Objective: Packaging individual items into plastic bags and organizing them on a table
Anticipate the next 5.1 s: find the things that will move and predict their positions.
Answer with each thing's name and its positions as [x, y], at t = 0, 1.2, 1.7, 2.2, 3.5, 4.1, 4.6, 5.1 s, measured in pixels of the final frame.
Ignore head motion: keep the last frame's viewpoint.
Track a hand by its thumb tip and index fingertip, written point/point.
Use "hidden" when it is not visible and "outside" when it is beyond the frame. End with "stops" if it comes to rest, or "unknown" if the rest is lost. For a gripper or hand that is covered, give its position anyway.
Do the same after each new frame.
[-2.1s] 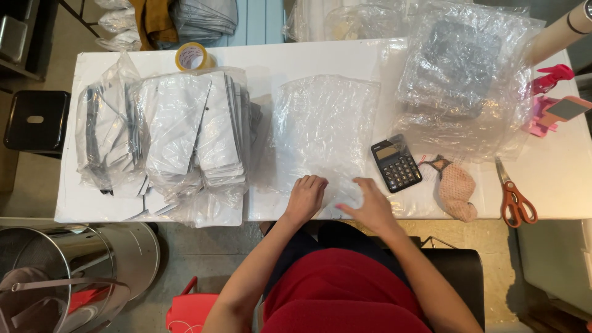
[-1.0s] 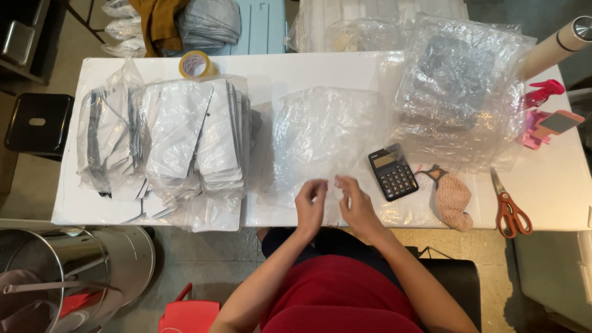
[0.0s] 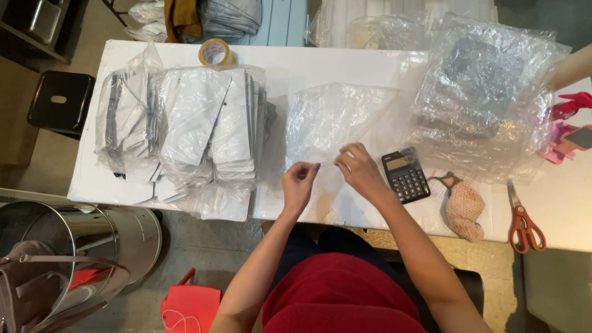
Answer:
empty clear plastic bag: [337, 128] [458, 71] [476, 82] hidden [467, 100] stops
bagged stack of white cards: [209, 128] [209, 128] [209, 128] [209, 128] [251, 94] [313, 125] stops
red-handled scissors: [521, 217] [521, 217] [521, 217] [521, 217] [521, 217] [521, 217] [510, 210] [515, 213]
left hand: [321, 167]/[318, 169] [340, 214]/[348, 202] [328, 203]/[336, 197] [257, 182]/[256, 176] [262, 136]/[264, 144] [295, 155]/[294, 156] [300, 164]/[298, 163] [299, 150]/[300, 162]
right hand: [337, 164]/[338, 164] [491, 59]/[516, 3] [512, 94]/[551, 51] unknown

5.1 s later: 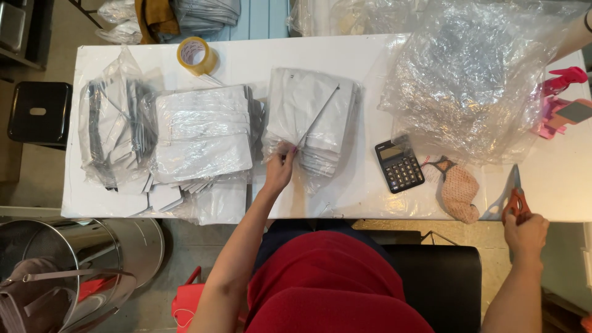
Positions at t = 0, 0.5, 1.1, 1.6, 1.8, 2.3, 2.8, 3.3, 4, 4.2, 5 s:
red-handled scissors: [515, 196] [378, 193] [346, 171] stops
left hand: [294, 149]/[295, 161] [302, 142]/[304, 147] [301, 144]/[305, 153] [298, 149]/[301, 154] [300, 148]/[300, 154] [297, 145]/[298, 151] [298, 164]/[296, 167] [296, 165]/[293, 168] [299, 165]/[297, 169] [297, 167]/[296, 171] [292, 164]/[293, 166]
right hand: [510, 217]/[523, 220] [380, 214]/[392, 208] [344, 181]/[352, 171] [313, 159]/[314, 159] [317, 156]/[316, 156] [297, 160]/[302, 157] [301, 164]/[303, 162] [304, 163]/[306, 161] [304, 166]/[306, 163] [304, 166]/[306, 159] [309, 161]/[309, 161]

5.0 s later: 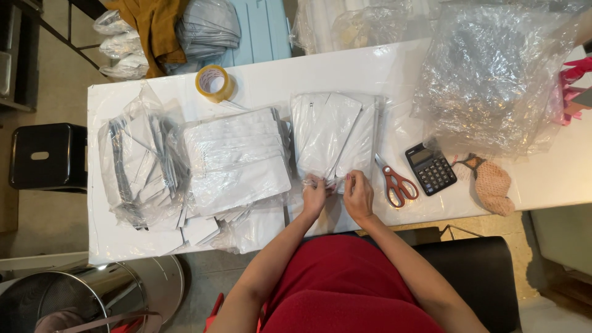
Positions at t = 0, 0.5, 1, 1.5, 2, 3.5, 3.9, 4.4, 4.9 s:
bagged stack of white cards: [336, 139] [334, 137] [337, 137] [348, 137] [345, 142] [341, 155] stops
left hand: [330, 179]/[329, 181] [339, 192]/[331, 188] [348, 178]/[343, 173] [373, 146]/[373, 144] [365, 172]/[364, 171] [358, 156]/[357, 151] [349, 165]/[345, 163] [339, 168]/[338, 164] [353, 184]/[352, 174]
right hand: [350, 174]/[349, 173] [343, 193]/[342, 187] [349, 192]/[345, 194] [342, 195]/[343, 201] [422, 205]/[429, 194] [375, 166]/[381, 152] [359, 169]/[356, 168] [343, 173]/[339, 167] [359, 173]/[355, 168]

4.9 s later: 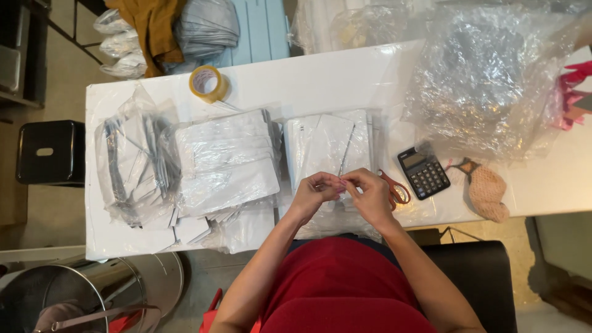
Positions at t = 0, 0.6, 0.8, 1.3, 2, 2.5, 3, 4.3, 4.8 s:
left hand: [341, 192]/[340, 181] [355, 196]/[356, 188] [347, 198]/[347, 191] [348, 200]/[348, 193] [336, 226]/[335, 199] [332, 217]/[337, 215] [323, 238]/[327, 237] [338, 244]/[344, 227] [370, 237]/[376, 225]
right hand: [345, 181]/[341, 176] [425, 190]/[422, 185] [454, 197]/[453, 195] [453, 193]/[456, 189] [465, 196]/[467, 193] [396, 197]/[397, 192] [368, 195]/[365, 188] [407, 189]/[408, 185] [454, 191]/[453, 187]

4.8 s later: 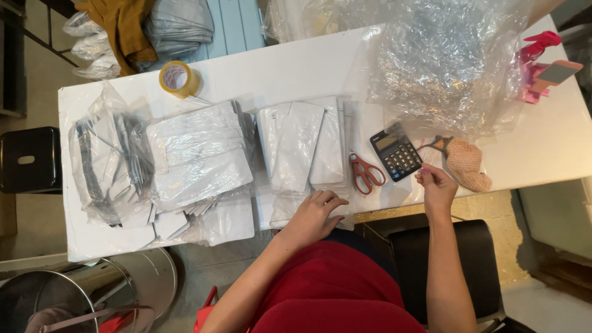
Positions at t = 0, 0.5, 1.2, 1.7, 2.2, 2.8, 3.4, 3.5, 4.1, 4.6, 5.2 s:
bagged stack of white cards: [303, 150] [306, 149] [299, 124] [299, 123] [294, 123] [296, 114] [297, 111] [297, 111] [295, 116] [294, 132] [301, 140]
left hand: [340, 217]/[345, 204] [345, 201]/[348, 191] [309, 115]/[314, 117] [292, 64]/[295, 65] [299, 79]/[300, 81] [295, 77]/[297, 79] [299, 78]/[300, 80] [299, 77]/[300, 79] [298, 81]/[301, 82] [288, 121]/[292, 122] [295, 221]/[301, 192]
right hand: [425, 168]/[424, 164] [391, 146]/[387, 154] [314, 68]/[312, 74] [325, 28]/[327, 21] [314, 43]/[317, 37] outside [318, 23]/[315, 21] [319, 20]/[316, 21] [319, 3]/outside [313, 74]/[318, 72] [332, 208]/[325, 207]

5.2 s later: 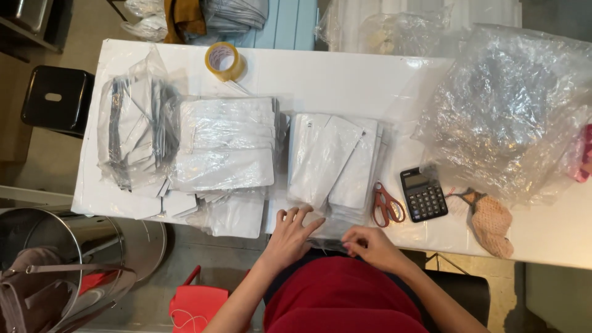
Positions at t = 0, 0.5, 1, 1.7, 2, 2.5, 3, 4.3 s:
peach knitted mitt: [491, 222] [491, 222] [491, 222] [500, 249] [426, 223] [364, 203] [395, 162] [332, 200]
left hand: [307, 246]/[321, 220] [319, 224]/[327, 225] [307, 217]/[313, 213] [304, 241]/[289, 242] [333, 223]/[323, 219] [312, 225]/[313, 226] [316, 231]/[316, 232] [294, 223]/[284, 228]
right hand: [348, 245]/[342, 241] [313, 243]/[306, 230] [362, 231]/[359, 226] [524, 233]/[518, 239] [451, 217]/[440, 215] [319, 208]/[314, 186] [366, 133]/[376, 119] [335, 193]/[324, 204]

